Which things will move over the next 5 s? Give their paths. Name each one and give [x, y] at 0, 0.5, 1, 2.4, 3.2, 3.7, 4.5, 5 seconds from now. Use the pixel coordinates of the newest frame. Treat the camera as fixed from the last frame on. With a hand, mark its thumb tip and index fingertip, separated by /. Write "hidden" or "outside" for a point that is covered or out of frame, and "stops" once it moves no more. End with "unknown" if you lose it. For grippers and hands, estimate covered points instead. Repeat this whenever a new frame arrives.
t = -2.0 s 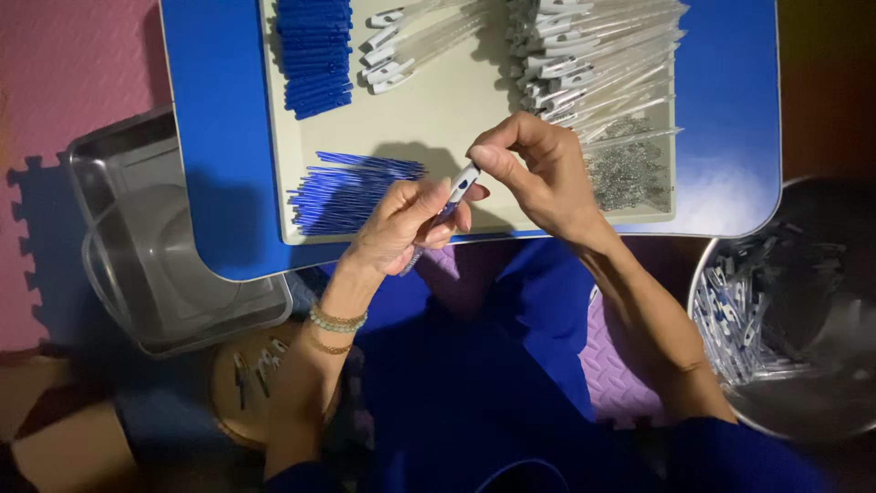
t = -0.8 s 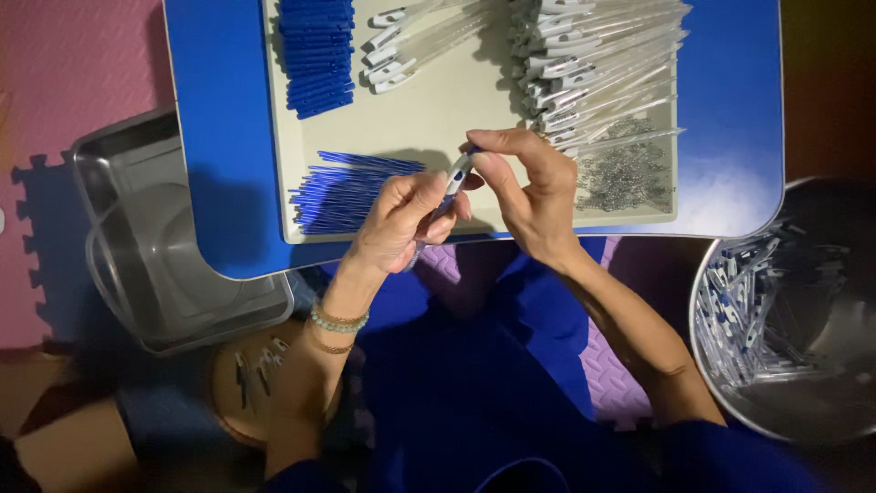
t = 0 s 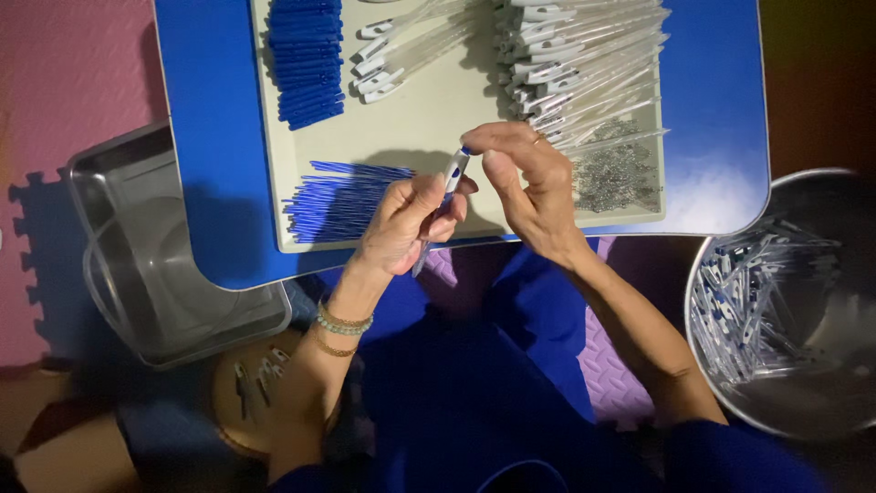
thin blue ink refill: hidden hidden hidden hidden [337, 152] [318, 174] [368, 182] [370, 169]
left hand: [443, 172]/[449, 204] [452, 168]/[473, 207] [457, 176]/[482, 201] [339, 154]/[341, 146] [327, 178]/[318, 161] [331, 172]/[336, 167] [374, 181]/[377, 175] [370, 166]/[377, 159]
right hand: [489, 150]/[467, 140] [501, 155]/[486, 120] [512, 149]/[490, 125] [754, 242]/[788, 225] [383, 167]/[376, 157] [575, 207]/[572, 196] [527, 198]/[526, 195] [452, 191]/[450, 182]

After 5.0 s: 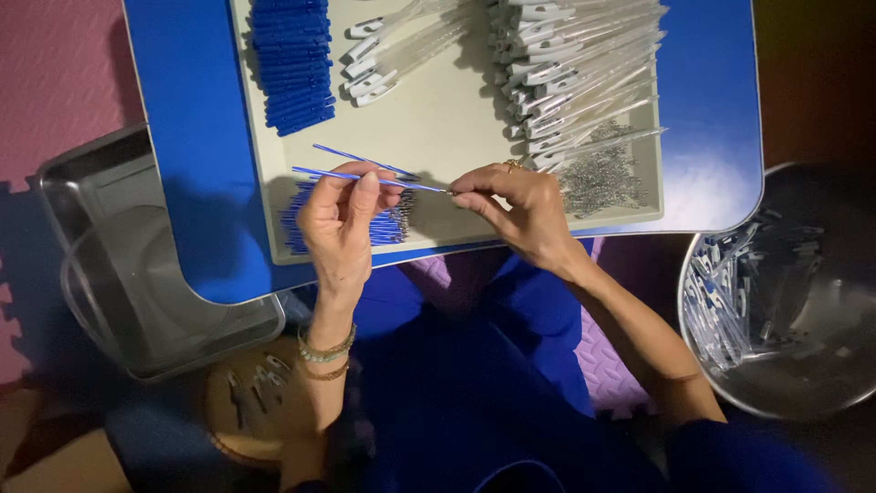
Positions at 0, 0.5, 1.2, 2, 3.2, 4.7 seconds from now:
clear pen barrel with white clip: [412, 68] [412, 68] [428, 97] [404, 176] [277, 182] [359, 220]
clear pen barrel with white clip: [405, 58] [405, 58] [418, 88] [423, 101] stops
thin blue ink refill: [371, 179] [375, 181] [283, 171] [304, 161] hidden hidden
blue plastic pen plunger: hidden hidden hidden hidden [319, 141] [411, 165]
small metal spring: [450, 192] [429, 196] [349, 172] hidden hidden hidden
left hand: [371, 177]/[377, 169] [396, 184]/[405, 177] [297, 171]/[306, 164] [327, 163]/[331, 147] [299, 169]/[295, 150] [387, 212]/[391, 174]
right hand: [456, 200]/[454, 191] [426, 207]/[437, 191] [416, 86]/[418, 83] [393, 176]/[385, 164] [339, 159]/[336, 146] [407, 169]/[398, 156]

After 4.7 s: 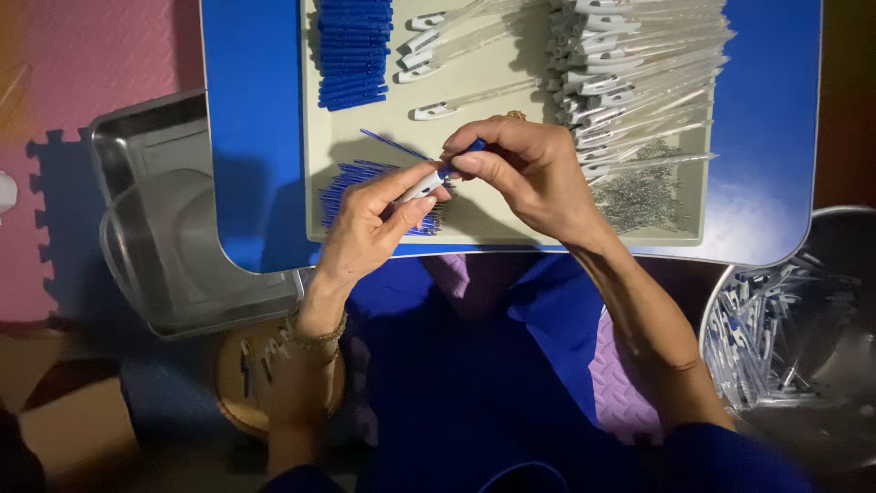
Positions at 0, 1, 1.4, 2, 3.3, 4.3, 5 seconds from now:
clear pen barrel with white clip: [404, 204] [406, 204] [410, 207] [416, 208] [450, 214] [467, 223] [477, 228]
blue plastic pen plunger: [464, 156] [477, 155] [472, 165] [475, 168] hidden [502, 158] hidden
left hand: [431, 200]/[440, 164] [435, 202]/[445, 169] [441, 206]/[452, 172] [448, 204]/[459, 175] [477, 212]/[491, 195] [471, 194]/[490, 203] [485, 192]/[497, 223]
right hand: [459, 160]/[452, 146] [474, 147]/[477, 135] [467, 163]/[468, 150] [470, 169]/[482, 143] [496, 171]/[486, 166] [543, 179]/[518, 142] [517, 180]/[521, 164]

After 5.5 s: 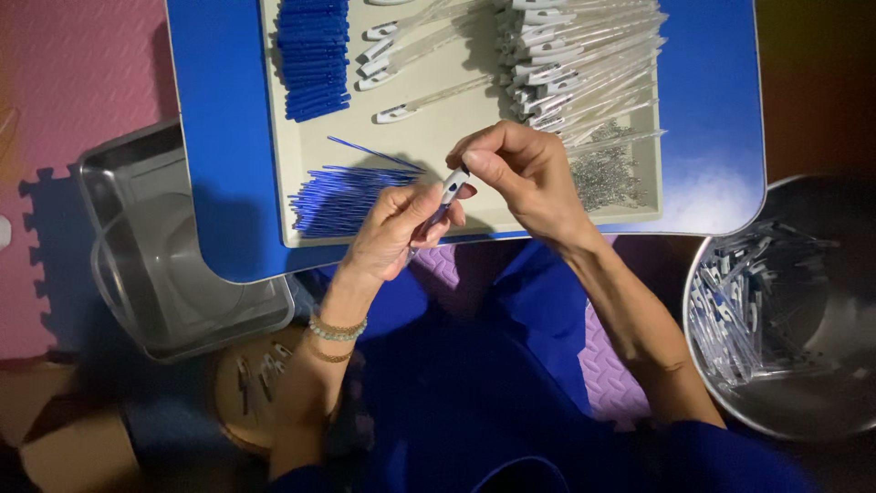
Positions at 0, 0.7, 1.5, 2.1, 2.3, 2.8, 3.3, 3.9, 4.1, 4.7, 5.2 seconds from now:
clear pen barrel with white clip: [435, 215] [429, 213] [431, 210] [428, 209] [431, 206] [429, 206] [465, 213] hidden hidden hidden hidden
blue plastic pen plunger: hidden hidden hidden [451, 156] [455, 151] [477, 156] [497, 162] hidden hidden hidden hidden
left hand: [441, 180]/[456, 210] [433, 177]/[449, 211] [433, 178]/[452, 214] [432, 176]/[446, 201] [433, 177]/[442, 204] [431, 174]/[442, 202] [470, 193]/[482, 215] [367, 161]/[364, 139] [368, 162]/[367, 146] [374, 152]/[374, 149] [375, 149]/[373, 144]
right hand: [467, 155]/[462, 162] [456, 159]/[447, 160] [455, 154]/[451, 151] [467, 160]/[450, 145] [480, 154]/[459, 134] [467, 170]/[452, 147] [478, 177]/[468, 169] [735, 267]/[756, 243] [634, 215]/[627, 204] [539, 183]/[543, 181] [504, 170]/[507, 168]

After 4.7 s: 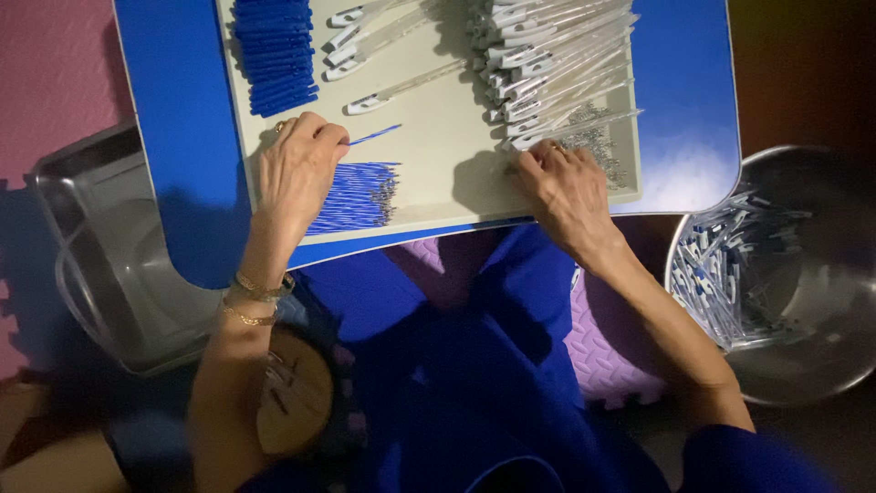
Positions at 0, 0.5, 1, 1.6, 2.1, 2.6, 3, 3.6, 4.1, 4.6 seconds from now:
thin blue ink refill: [355, 142] [351, 138] [348, 131] [337, 132] [337, 132] [337, 132] [337, 132] [337, 132] [350, 133] [348, 134]
left hand: [345, 146]/[345, 144] [346, 143]/[344, 138] [340, 142]/[343, 135] [426, 152]/[423, 137] [419, 146]/[421, 136] [417, 142]/[426, 135] [423, 148]/[424, 134] [399, 138]/[392, 127] [353, 144]/[353, 128] [355, 138]/[350, 134]
right hand: [517, 170]/[521, 168] [480, 159]/[483, 157] [450, 142]/[452, 139] [424, 141]/[443, 134] [428, 133]/[439, 133] [426, 132]/[431, 135] [427, 138]/[434, 137] [440, 115]/[442, 112] [425, 133]/[421, 129] [420, 125]/[415, 119]

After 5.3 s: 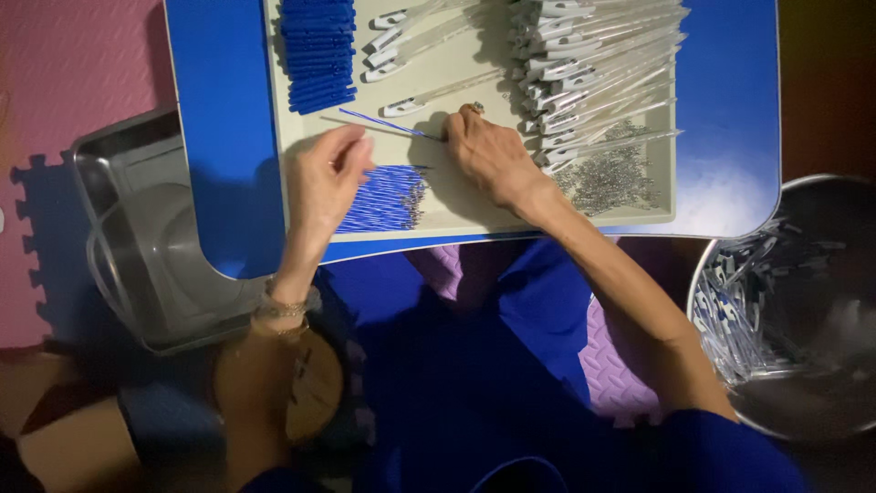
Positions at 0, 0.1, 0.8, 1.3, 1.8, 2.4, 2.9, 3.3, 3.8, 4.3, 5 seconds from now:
clear pen barrel with white clip: [443, 90] [443, 90] [443, 90] [443, 90] [444, 110] [407, 131] [296, 132] [251, 141] [315, 151] [355, 172] [352, 176]
thin blue ink refill: [391, 125] [381, 133] [357, 119] [353, 126] [276, 125] [251, 123] hidden hidden hidden hidden hidden
blue plastic pen plunger: hidden hidden hidden hidden hidden hidden [316, 101] [320, 109] [357, 140] [436, 99] [420, 122]
blue plastic pen plunger: hidden hidden hidden hidden hidden hidden hidden [333, 122] [311, 108] stops
small metal spring: hidden hidden [438, 147] [420, 154] [352, 134] hidden hidden hidden hidden hidden hidden
left hand: [366, 140]/[364, 127] [388, 138]/[387, 127] [361, 107]/[375, 101] [362, 117]/[378, 108] [296, 118]/[303, 98] [282, 114]/[290, 92] [287, 119]/[278, 95] [249, 123]/[245, 89] [343, 136]/[343, 106] [394, 169]/[395, 131] [391, 168]/[394, 131]
right hand: [475, 145]/[465, 136] [458, 152]/[451, 140] [449, 151]/[444, 147] [432, 157]/[428, 157] [469, 132]/[430, 92] [406, 140]/[386, 117] [338, 99]/[333, 93] [349, 108]/[350, 104] [365, 162]/[365, 140] [412, 123]/[435, 101] [414, 123]/[411, 113]

